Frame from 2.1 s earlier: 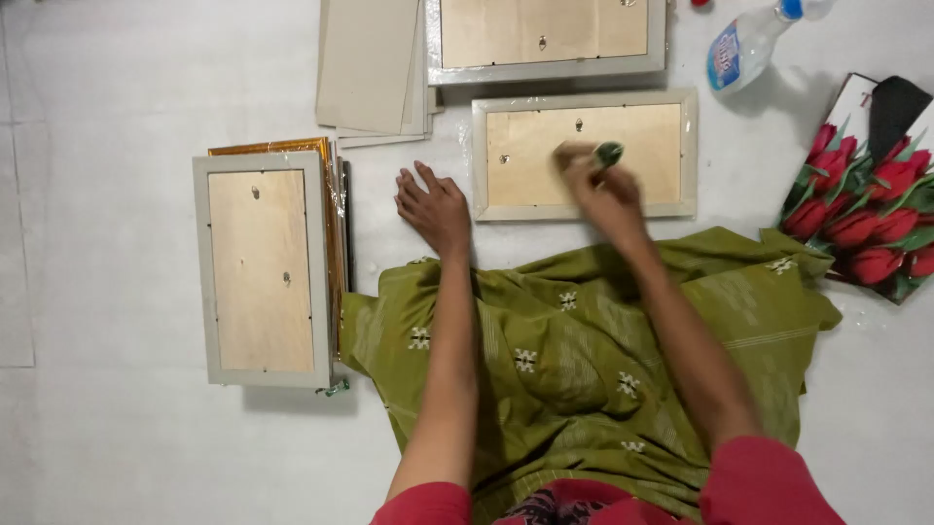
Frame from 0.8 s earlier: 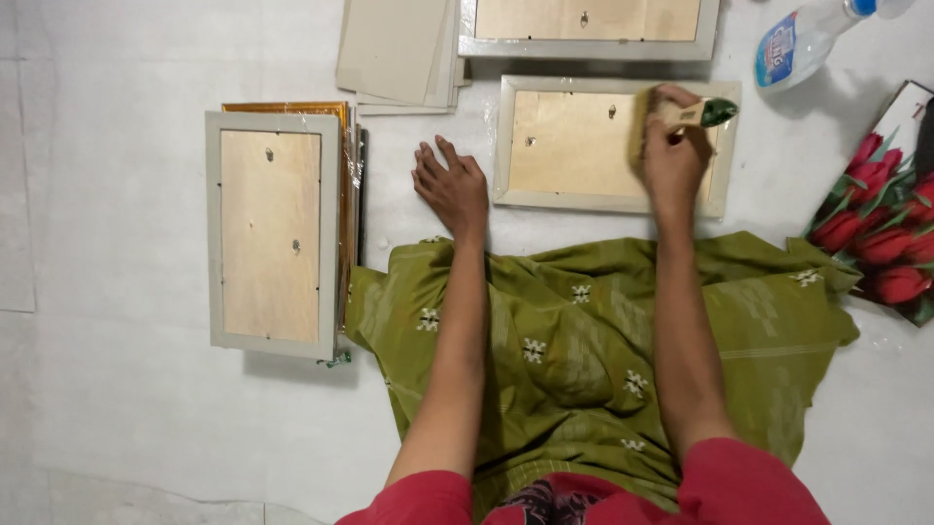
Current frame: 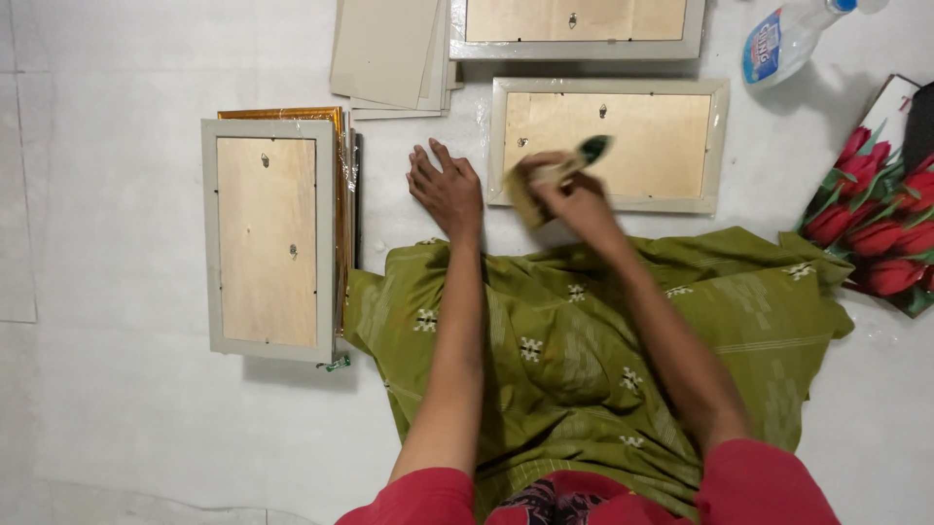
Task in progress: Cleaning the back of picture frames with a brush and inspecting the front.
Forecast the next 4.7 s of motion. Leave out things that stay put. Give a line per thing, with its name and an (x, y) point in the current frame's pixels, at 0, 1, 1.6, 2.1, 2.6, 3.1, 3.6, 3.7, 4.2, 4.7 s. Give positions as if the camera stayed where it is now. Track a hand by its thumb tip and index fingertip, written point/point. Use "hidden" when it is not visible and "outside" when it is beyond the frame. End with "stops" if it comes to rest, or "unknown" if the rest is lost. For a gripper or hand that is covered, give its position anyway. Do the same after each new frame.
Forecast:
wide paintbrush with green-tipped handle: (552, 178) (626, 151) (574, 110) (701, 125) (577, 124) (682, 151) (697, 132) (651, 141) (571, 132) (675, 128)
right hand: (539, 190)/(546, 185) (610, 161)/(626, 151) (552, 122)/(557, 134) (686, 126)/(689, 122) (567, 147)/(567, 121) (654, 159)/(665, 143) (677, 123)/(670, 121) (626, 126)/(618, 124) (568, 101)/(551, 105) (661, 99)/(655, 141)

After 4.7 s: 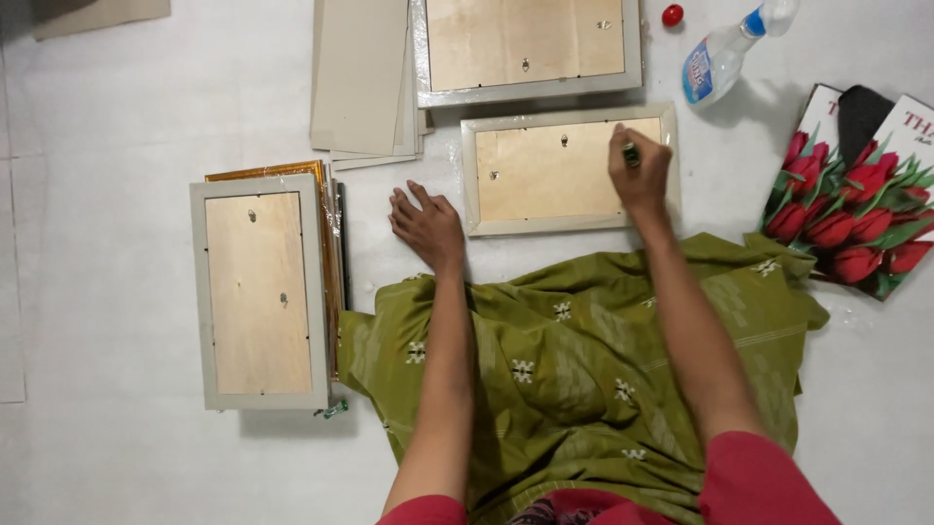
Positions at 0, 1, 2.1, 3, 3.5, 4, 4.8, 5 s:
wide paintbrush with green-tipped handle: (629, 152) (636, 155) (544, 164) (631, 169) (611, 159) (596, 153) stops
right hand: (613, 128)/(613, 165) (629, 122)/(618, 163) (530, 150)/(528, 167) (652, 125)/(632, 156) (623, 114)/(606, 142) (600, 121)/(586, 154) (601, 99)/(586, 133) (603, 108)/(585, 139)

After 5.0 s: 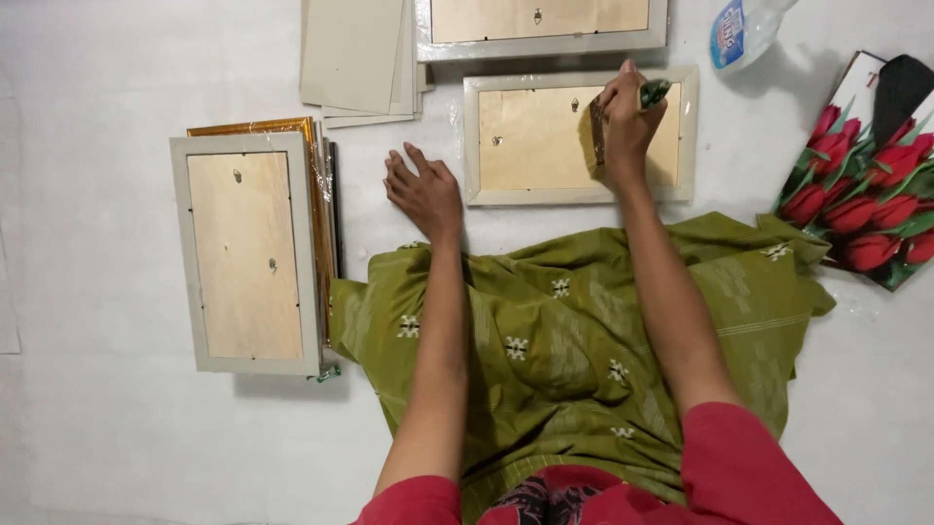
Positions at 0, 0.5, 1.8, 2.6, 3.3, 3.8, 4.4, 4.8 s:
wide paintbrush with green-tipped handle: (613, 120) (607, 111) (616, 135) (706, 169) (765, 138) (720, 118) (671, 101) (573, 134)
left hand: (431, 164)/(406, 144) (431, 164)/(405, 143) (431, 163)/(412, 147) (636, 423)/(639, 397) (707, 478)/(703, 449) (459, 190)/(455, 182) (411, 126)/(378, 100) (411, 133)/(383, 109)
right hand: (625, 70)/(601, 106) (621, 59)/(600, 102) (620, 87)/(601, 128) (785, 69)/(750, 112) (819, 36)/(772, 75) (772, 64)/(713, 82) (652, 96)/(667, 62) (550, 141)/(545, 143)

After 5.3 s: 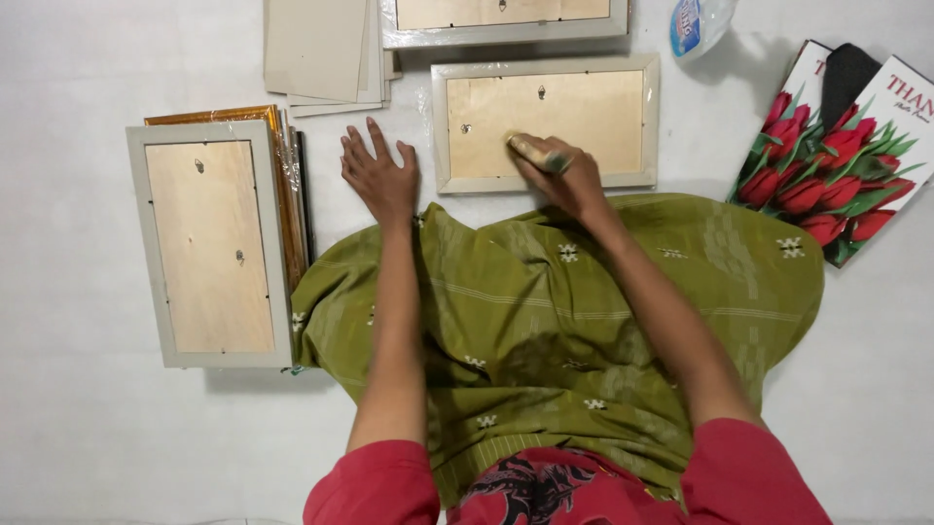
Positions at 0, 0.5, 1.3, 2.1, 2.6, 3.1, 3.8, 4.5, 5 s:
wide paintbrush with green-tipped handle: (534, 152) (586, 102) (477, 86) (629, 114) (488, 131) (643, 110) (627, 87) (506, 119) (708, 89)
right hand: (520, 158)/(524, 142) (577, 107)/(587, 117) (472, 105)/(482, 99) (602, 113)/(615, 132) (457, 146)/(474, 162) (629, 105)/(622, 121) (599, 87)/(607, 95) (479, 132)/(501, 138) (695, 85)/(717, 78)

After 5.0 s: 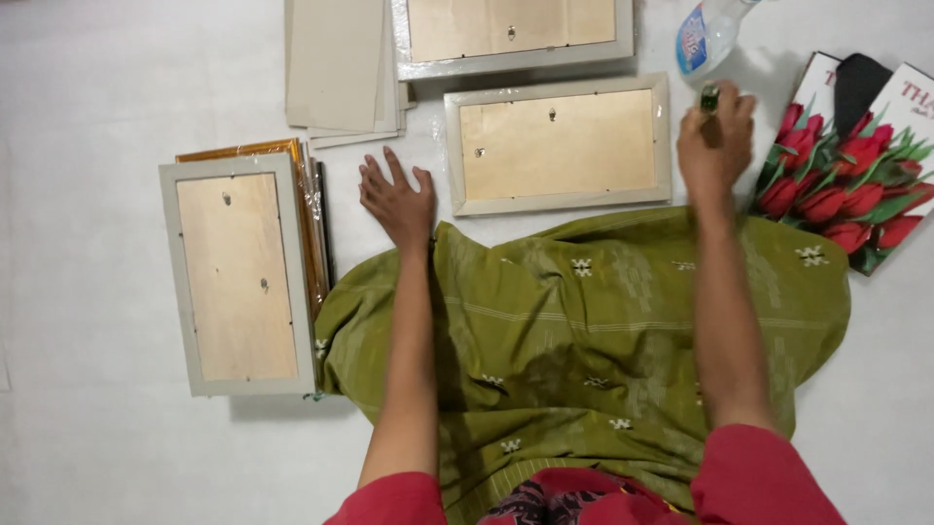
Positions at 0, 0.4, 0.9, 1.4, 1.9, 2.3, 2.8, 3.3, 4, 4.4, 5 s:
wide paintbrush with green-tipped handle: (709, 111) (733, 167) (725, 175) stops
beige picture frame with wooden back: (558, 144) (558, 144) (553, 141) (539, 141) (551, 161) (551, 175) (556, 216) (565, 255) (566, 274) (545, 272) (400, 284)
left hand: (417, 171)/(384, 147) (418, 171)/(386, 148) (412, 167)/(385, 147) (413, 164)/(386, 145) (417, 166)/(384, 150) (437, 155)/(421, 147) (425, 183)/(389, 174) (435, 271)/(400, 249) (437, 309)/(437, 253) (428, 332)/(423, 276) (331, 372)/(298, 333)
right hand: (697, 106)/(719, 99) (737, 138)/(770, 146) (638, 138)/(667, 130) (628, 127)/(630, 131) (638, 151)/(659, 123) (639, 192)/(665, 155) (687, 224)/(704, 220) (688, 281)/(710, 250) (702, 302)/(704, 250) (671, 277)/(681, 242) (520, 245)/(518, 198)

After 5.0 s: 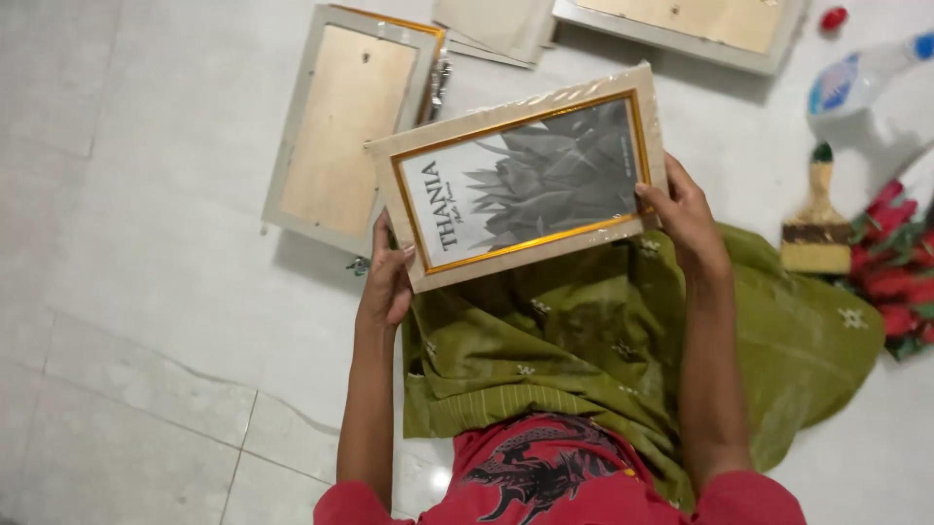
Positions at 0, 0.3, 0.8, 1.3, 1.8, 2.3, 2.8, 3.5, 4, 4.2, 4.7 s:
beige picture frame with wooden back: (520, 178) (410, 162) (271, 145) (299, 159) (293, 146) (325, 140) (357, 169) stops
grey picture frame with wooden back: (683, 23) (683, 23) (683, 23) (683, 23) (683, 23) (683, 23) (683, 23) outside (734, 10) (731, 24) (617, 93)
left hand: (408, 247)/(387, 205) (343, 262)/(314, 236) (280, 284)/(284, 280) (289, 274)/(303, 249) (283, 257)/(307, 227) (297, 252)/(321, 229) (550, 100)/(537, 80) (602, 11)/(572, 25) (640, 28)/outside (640, 38)/(602, 5) (511, 126)/(474, 104)
right hand: (633, 193)/(647, 150) (529, 134)/(529, 88) (365, 34)/outside (372, 16)/(371, 32) (366, 38)/(359, 27) (504, 70)/(506, 68) (692, 169)/(723, 171) (687, 177)/(719, 184) (686, 182)/(716, 188) (685, 183)/(714, 191) (704, 193)/(725, 171)

